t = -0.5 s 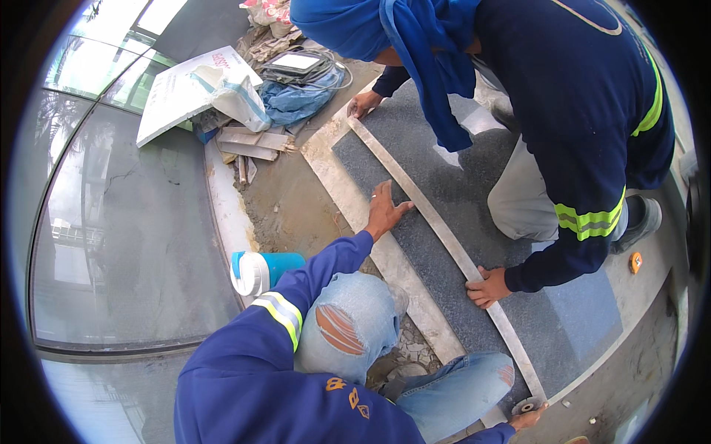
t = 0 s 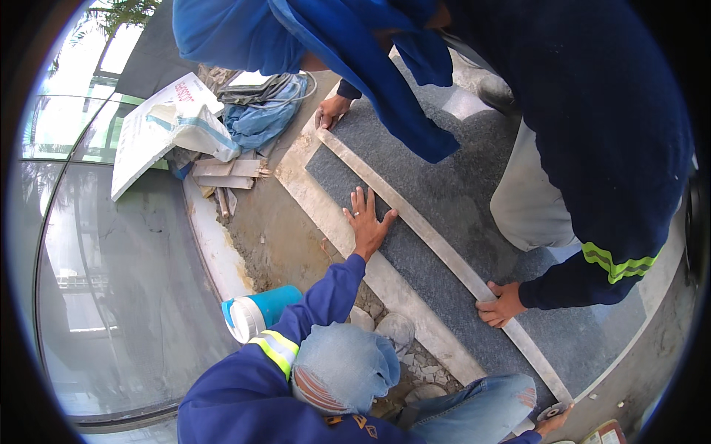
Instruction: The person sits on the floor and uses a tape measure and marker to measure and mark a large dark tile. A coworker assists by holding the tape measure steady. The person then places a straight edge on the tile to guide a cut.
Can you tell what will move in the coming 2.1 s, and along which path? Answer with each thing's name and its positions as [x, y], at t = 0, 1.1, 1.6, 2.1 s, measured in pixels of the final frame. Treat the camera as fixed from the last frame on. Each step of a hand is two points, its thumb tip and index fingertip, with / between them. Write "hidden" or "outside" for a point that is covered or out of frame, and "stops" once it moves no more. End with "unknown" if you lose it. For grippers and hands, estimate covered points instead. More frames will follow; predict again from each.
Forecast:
long metal straight edge: [448, 255] [443, 247] [438, 246] [436, 245]
left hand: [398, 212]/[369, 188] [383, 182]/[351, 169] stops
right hand: [572, 405]/[570, 403] [569, 404]/[566, 399] [510, 337]/[499, 336] [498, 313]/[490, 315]

